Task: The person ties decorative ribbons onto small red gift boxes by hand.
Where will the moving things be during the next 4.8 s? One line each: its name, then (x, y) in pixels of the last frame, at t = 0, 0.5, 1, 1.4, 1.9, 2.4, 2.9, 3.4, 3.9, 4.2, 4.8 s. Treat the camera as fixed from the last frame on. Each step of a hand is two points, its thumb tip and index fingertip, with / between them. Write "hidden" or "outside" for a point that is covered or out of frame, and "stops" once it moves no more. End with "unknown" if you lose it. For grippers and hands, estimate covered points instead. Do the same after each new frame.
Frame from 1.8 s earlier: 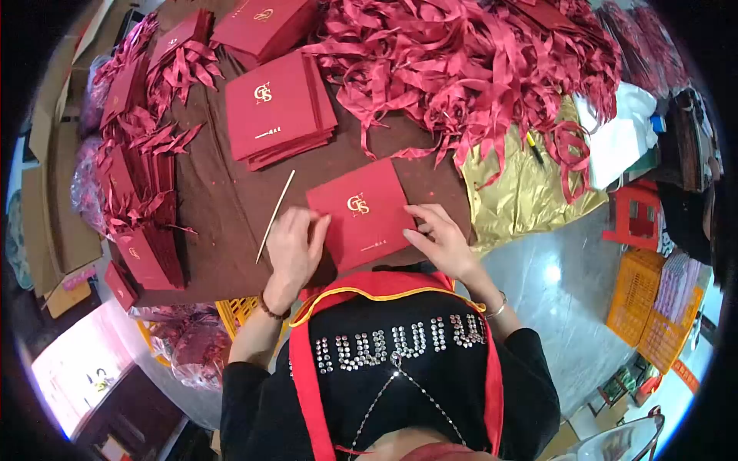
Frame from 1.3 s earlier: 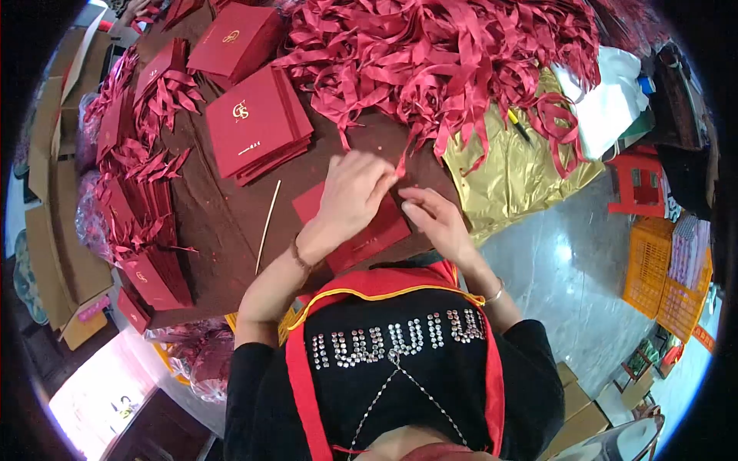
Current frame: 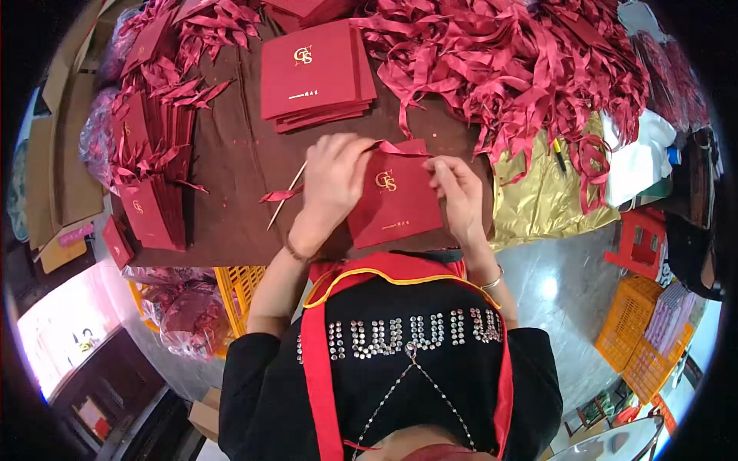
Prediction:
red paper gift bag with gold logo: (392, 198) (394, 194) (377, 198) (377, 205) (382, 210) (385, 211) (386, 213) (390, 218) (385, 222) (376, 229) (374, 229)
red satin ribbon: (386, 148) (294, 186) (258, 206) (260, 202) (269, 200) (269, 195) (271, 194) (279, 200) (278, 205) (345, 214) (341, 222)
left hand: (366, 156)/(368, 143) (364, 165)/(361, 167) (333, 189)/(328, 181) (334, 182)/(332, 178) (355, 195)/(357, 186) (354, 186)/(351, 182) (359, 186)/(356, 185) (364, 195)/(364, 188) (363, 186)/(359, 186) (357, 183)/(357, 179) (361, 206)/(363, 205)
right hand: (436, 166)/(426, 164) (442, 150)/(440, 142) (383, 162)/(381, 147) (386, 174)/(386, 159) (385, 178)/(393, 171) (384, 173)/(378, 170) (383, 181)/(372, 178) (382, 186)/(373, 180) (384, 189)/(373, 178) (381, 200)/(379, 189) (376, 211)/(371, 200)

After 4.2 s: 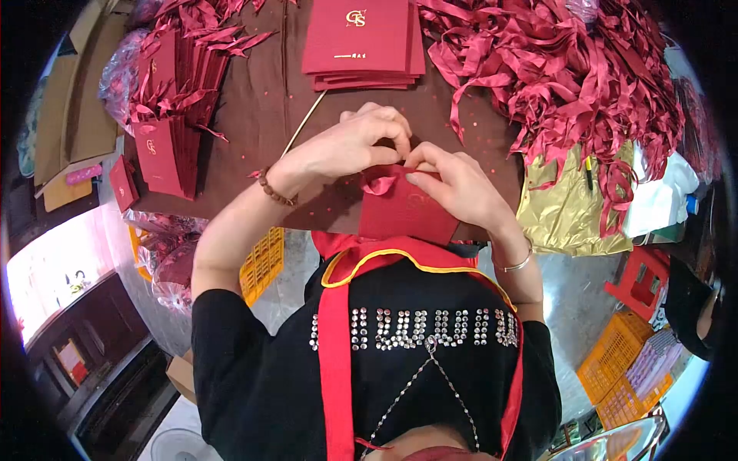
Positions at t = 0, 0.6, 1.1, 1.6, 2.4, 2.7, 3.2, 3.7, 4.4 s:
red paper gift bag with gold logo: (408, 204) (404, 204) (399, 198) (403, 192) (409, 193) (409, 196) (425, 198) (423, 199) (428, 205)
red satin ribbon: (375, 184) (367, 192) (369, 181) (370, 175) (355, 183) (368, 164) (364, 164) (361, 168) (355, 176)
left hand: (394, 154)/(394, 150) (393, 180)/(394, 179) (407, 118)/(402, 124) (375, 101)/(377, 82) (281, 226)/(299, 211) (304, 195)/(319, 192) (425, 198)/(430, 185) (421, 190)/(421, 184) (425, 184)/(424, 178)
right hand: (415, 177)/(415, 165) (409, 186)/(406, 175) (406, 183)/(395, 171) (411, 171)/(401, 155) (418, 160)/(415, 145) (419, 162)/(413, 146) (451, 136)/(440, 125) (463, 179)/(460, 163) (449, 193)/(447, 172)

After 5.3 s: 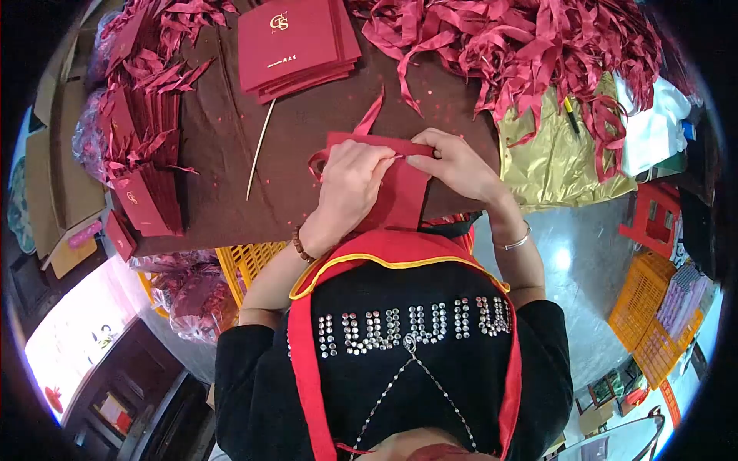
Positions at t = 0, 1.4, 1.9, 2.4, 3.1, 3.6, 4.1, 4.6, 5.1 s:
red paper gift bag with gold logo: (390, 187) (393, 185) (385, 185) (365, 201) (362, 208) (365, 207) (350, 202) (360, 185) (351, 174)
red satin ribbon: (318, 161) (317, 164) (312, 168) (350, 191) (338, 203) (353, 202) (371, 183) (383, 166) (380, 151)
left hand: (389, 161)/(389, 153) (396, 171)/(392, 167) (393, 177)/(399, 161) (380, 150)/(379, 153) (384, 177)/(381, 177) (390, 163)/(383, 162) (395, 40)/(393, 53) (390, 25)/(403, 16) (307, 148)/(347, 146)
right hand: (410, 162)/(410, 152) (416, 165)/(414, 155) (417, 168)/(412, 155) (395, 185)/(403, 161) (395, 192)/(402, 170) (403, 187)/(400, 174) (393, 196)/(394, 185) (413, 185)/(412, 174) (411, 169)/(414, 151)

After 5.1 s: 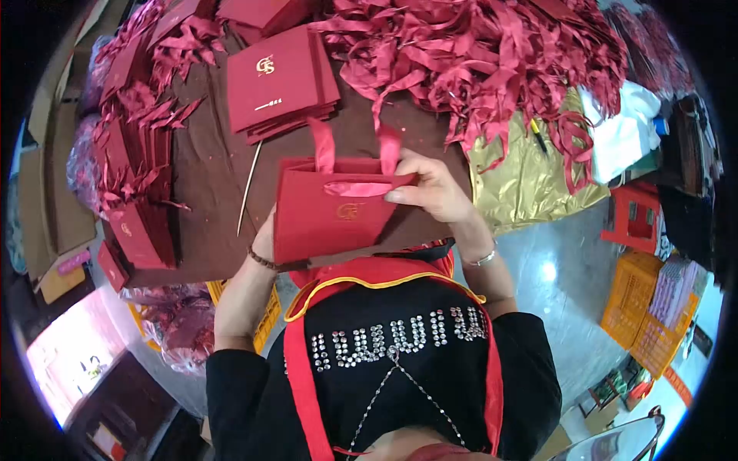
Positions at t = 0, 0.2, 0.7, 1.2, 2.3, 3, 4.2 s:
red paper gift bag with gold logo: (334, 210) (321, 215) (379, 200) (371, 215) (363, 211) (364, 217) (371, 221)
red satin ribbon: (360, 188) (360, 179) (356, 136) (397, 147) (346, 145) stops
red satin ribbon: (378, 106) (378, 106) (378, 106) (384, 97) (322, 132) stops
left hand: (294, 187)/(330, 185) (333, 190)/(373, 197) (338, 210)/(326, 178) (379, 132)/(394, 122) (290, 194)/(289, 190) (333, 202)/(334, 195) (342, 193)/(340, 190)
right hand: (388, 202)/(389, 187) (377, 191)/(374, 167) (430, 165)/(427, 147) (405, 188)/(408, 167) (394, 165)/(390, 154) (360, 186)/(360, 174) (361, 191)/(352, 177)

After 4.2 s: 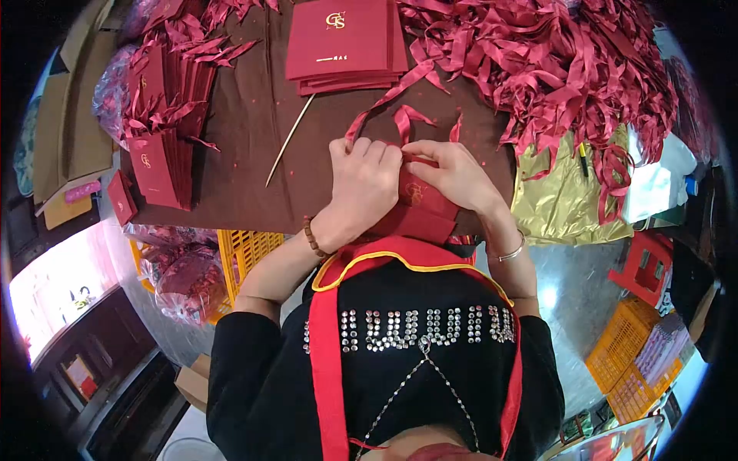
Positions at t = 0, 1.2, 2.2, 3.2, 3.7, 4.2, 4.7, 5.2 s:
red paper gift bag with gold logo: (415, 201) (402, 207) (396, 203) (401, 196) (399, 198) (406, 200) stops
red satin ribbon: (406, 120) (424, 133) (446, 137) (402, 127) (442, 136) (448, 139) (447, 140) (440, 137)
red satin ribbon: (386, 98) (369, 196) (356, 155) (337, 179) (356, 168) (392, 124) (366, 165) (355, 164)
left hand: (393, 164)/(392, 161) (381, 176)/(392, 175) (389, 95)/(393, 90) (285, 221)/(296, 211) (323, 147)/(332, 140) (403, 177)/(406, 185) (416, 194)/(417, 180) (406, 185)/(406, 175)
right hand: (412, 167)/(404, 152) (407, 190)/(404, 173) (402, 177)/(394, 162) (443, 141)/(437, 130) (445, 176)/(439, 158) (440, 186)/(444, 167) (439, 186)/(440, 173) (432, 182)/(433, 167)

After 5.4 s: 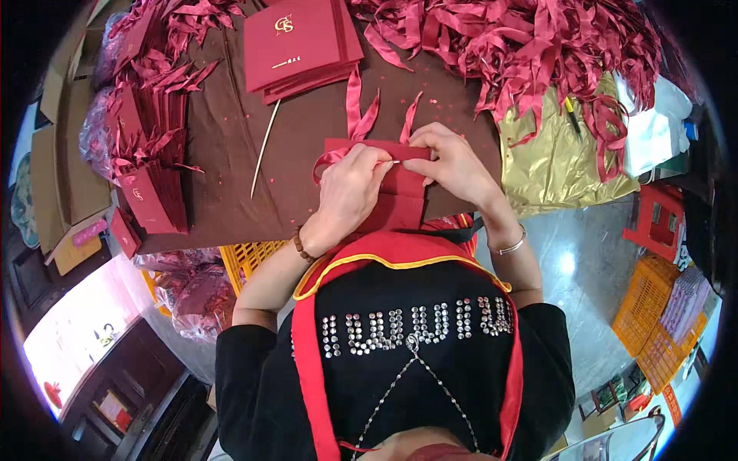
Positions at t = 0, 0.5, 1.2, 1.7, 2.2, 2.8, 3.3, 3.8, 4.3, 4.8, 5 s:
red paper gift bag with gold logo: (387, 189) (391, 189) (391, 194) (370, 206) (371, 204) (361, 200) (369, 185) (368, 151) (330, 162) (101, 228) (122, 229)
red satin ribbon: (411, 118) (407, 117) (407, 121) (395, 130) (398, 121) (351, 114) (360, 104) (371, 77) hidden hidden hidden
red satin ribbon: (326, 160) (325, 162) (319, 170) (338, 207) (353, 202) (377, 175) (390, 152) (398, 108) (347, 108) hidden hidden
left hand: (386, 166)/(383, 160) (392, 159)/(387, 157) (394, 164)/(391, 162) (388, 165)/(384, 174) (389, 162)/(393, 164) (387, 44)/(388, 53) (350, 42)/(353, 34) (324, 162)/(333, 134) (291, 181)/(297, 144) (110, 260)/(91, 246) (109, 245)/(94, 232)
right hand: (408, 166)/(407, 150) (410, 165)/(407, 151) (411, 171)/(410, 155) (401, 184)/(406, 170) (407, 180)/(405, 167) (398, 186)/(399, 174) (415, 176)/(415, 168) (424, 131)/(420, 129) (379, 121)/(386, 131) (361, 118)/(355, 101) (372, 130)/(365, 120)

